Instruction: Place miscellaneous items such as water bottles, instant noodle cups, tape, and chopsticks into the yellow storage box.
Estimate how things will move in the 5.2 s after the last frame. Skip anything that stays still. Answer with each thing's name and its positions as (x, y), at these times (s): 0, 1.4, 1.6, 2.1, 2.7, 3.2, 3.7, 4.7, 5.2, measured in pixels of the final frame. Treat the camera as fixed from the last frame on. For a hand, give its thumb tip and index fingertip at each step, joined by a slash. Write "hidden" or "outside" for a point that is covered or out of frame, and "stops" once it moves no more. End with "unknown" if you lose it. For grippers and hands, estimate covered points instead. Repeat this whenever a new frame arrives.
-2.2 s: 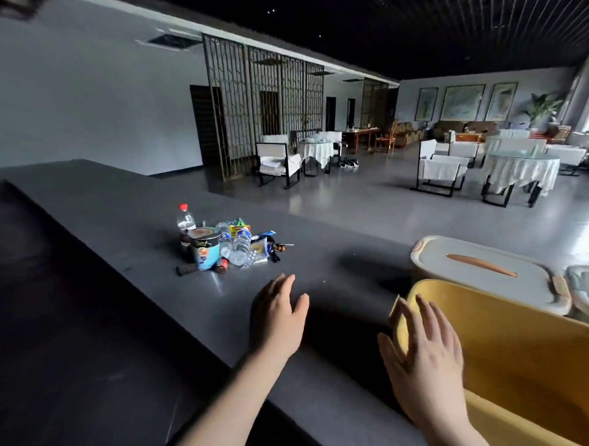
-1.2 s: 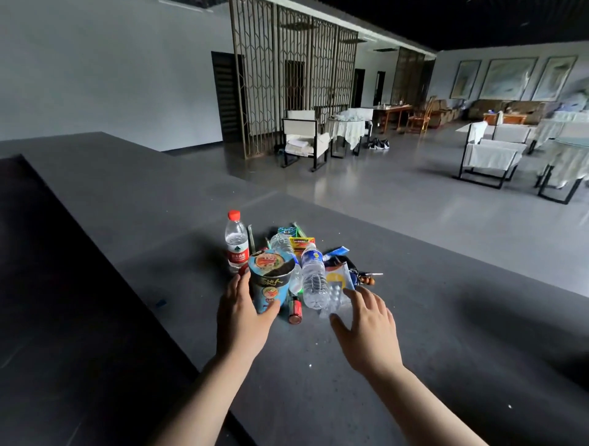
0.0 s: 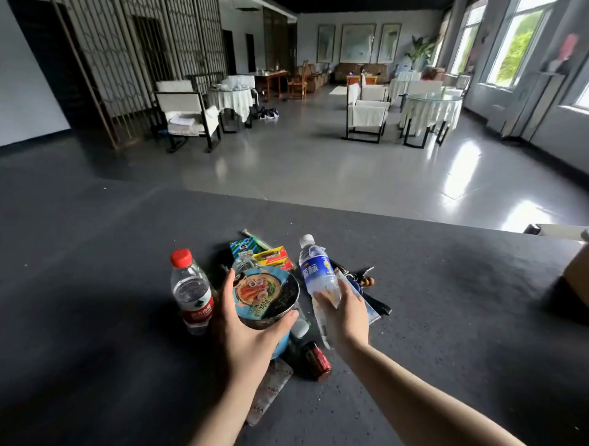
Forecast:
blue instant noodle cup: (265, 308) outside outside outside outside outside outside outside outside
blue-label clear water bottle: (321, 285) outside outside outside outside outside outside outside outside
left hand: (298, 318)/(239, 269) outside outside outside outside outside outside outside outside
right hand: (317, 291)/(332, 278) outside outside outside outside outside outside outside outside

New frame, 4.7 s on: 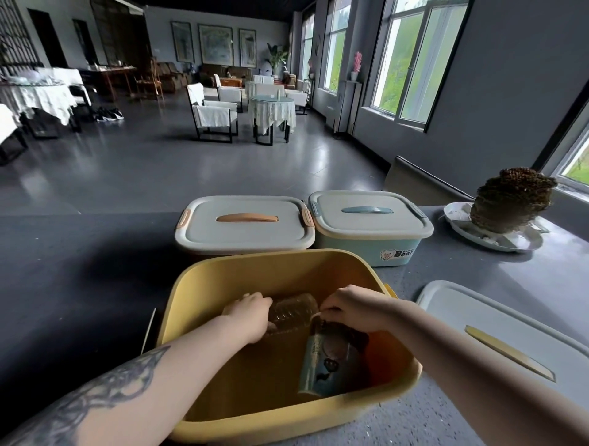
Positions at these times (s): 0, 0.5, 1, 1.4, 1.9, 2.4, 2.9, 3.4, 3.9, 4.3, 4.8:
blue-label clear water bottle: (274, 318) (274, 314) (273, 315) (258, 327) stops
left hand: (272, 320)/(270, 302) (277, 327)/(274, 309) (255, 320)/(281, 291) (258, 268)/(250, 246) outside unknown
right hand: (321, 313)/(325, 321) (310, 319)/(311, 314) (312, 324)/(319, 309) (293, 296)/(299, 278) outside/(6, 374) outside outside outside outside outside outside

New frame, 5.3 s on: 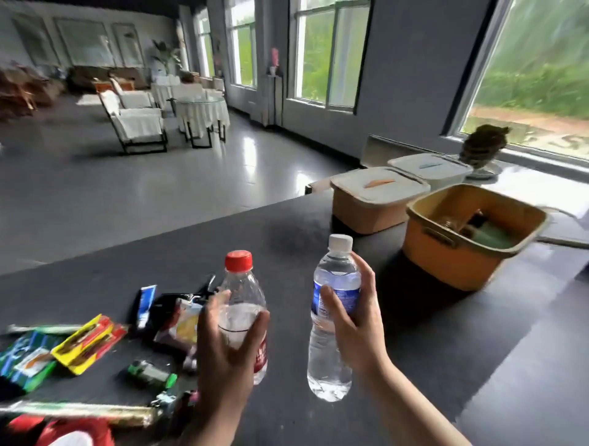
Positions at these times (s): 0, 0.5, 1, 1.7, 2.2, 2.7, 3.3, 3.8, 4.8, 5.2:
blue-label clear water bottle: (333, 317) outside outside (549, 178) (515, 196) (514, 173) (468, 210) (450, 226) (445, 231) (451, 226)
red-capped water bottle: (241, 317) (567, 257) (576, 172) (477, 201) (477, 202) (488, 197) (505, 201) (505, 201) (505, 201) hidden
left hand: (265, 322)/(234, 288) (557, 255)/(495, 236) (552, 170)/(508, 163) (458, 219)/(436, 200) (452, 223)/(426, 210) (450, 218)/(440, 206) (418, 212)/(419, 208) (432, 211)/(418, 202) (431, 210)/(419, 203) (434, 236)/(425, 231)
right hand: (321, 291)/(348, 253) outside outside (555, 159)/(542, 148) (512, 193)/(490, 173) (515, 174)/(491, 150) (473, 223)/(448, 202) (461, 241)/(430, 222) (460, 238)/(430, 217) (482, 207)/(449, 204)

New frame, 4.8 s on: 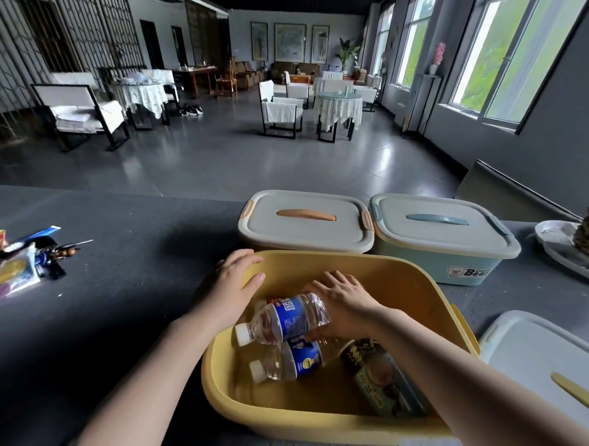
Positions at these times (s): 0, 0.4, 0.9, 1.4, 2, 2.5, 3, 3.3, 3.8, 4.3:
blue-label clear water bottle: (299, 315) (318, 308) stops
left hand: (263, 270)/(265, 254) (143, 297)/(144, 285) outside outside outside outside outside outside outside outside/(30, 371)
right hand: (303, 337)/(302, 285) (217, 294)/(226, 267) (2, 421)/(14, 382) outside outside outside outside outside outside outside

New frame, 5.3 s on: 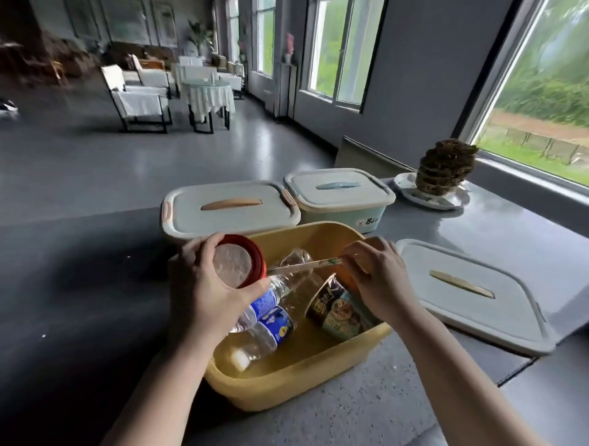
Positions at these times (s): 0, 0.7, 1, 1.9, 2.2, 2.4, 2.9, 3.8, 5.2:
red tape roll: (236, 264) (277, 264) (312, 244) (295, 351) (286, 353) (277, 356) (279, 354) (269, 350) (269, 350)
wrapped disposable chopsticks: (306, 266) (250, 239) (254, 245) (264, 260) stops
left hand: (270, 283)/(225, 231) (305, 284)/(272, 229) (331, 268)/(307, 205) (240, 329)/(267, 259) (238, 319)/(266, 252) (235, 311)/(265, 247) (245, 309)/(220, 261) outside outside
right hand: (344, 256)/(341, 252) (297, 225)/(295, 221) (314, 246)/(309, 237) (289, 335)/(264, 328) (279, 334)/(264, 324) (278, 339)/(254, 330) (278, 335)/(258, 328) outside outside

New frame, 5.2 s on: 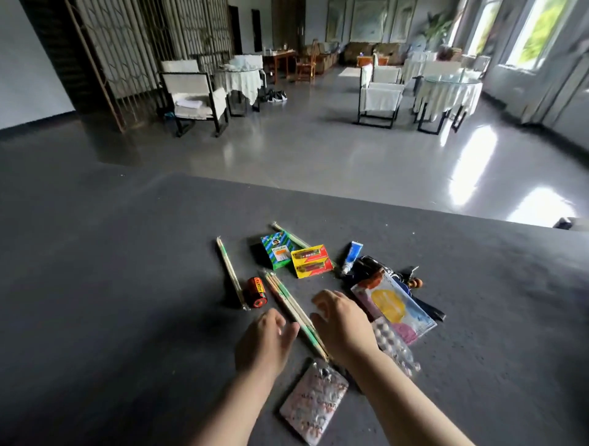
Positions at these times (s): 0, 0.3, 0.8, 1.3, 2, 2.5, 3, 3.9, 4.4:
wrapped disposable chopsticks: (294, 315) (294, 315) (284, 319) (274, 257) outside outside outside outside outside
wrapped disposable chopsticks: (300, 313) (300, 313) (305, 297) (334, 269) outside hidden outside outside outside
left hand: (297, 320)/(283, 330) (300, 305)/(284, 310) (291, 307)/(274, 306) (273, 263)/(272, 272) outside outside outside outside outside
right hand: (313, 314)/(311, 301) (304, 305)/(313, 306) (310, 304)/(321, 303) (344, 280)/(346, 285) outside unknown

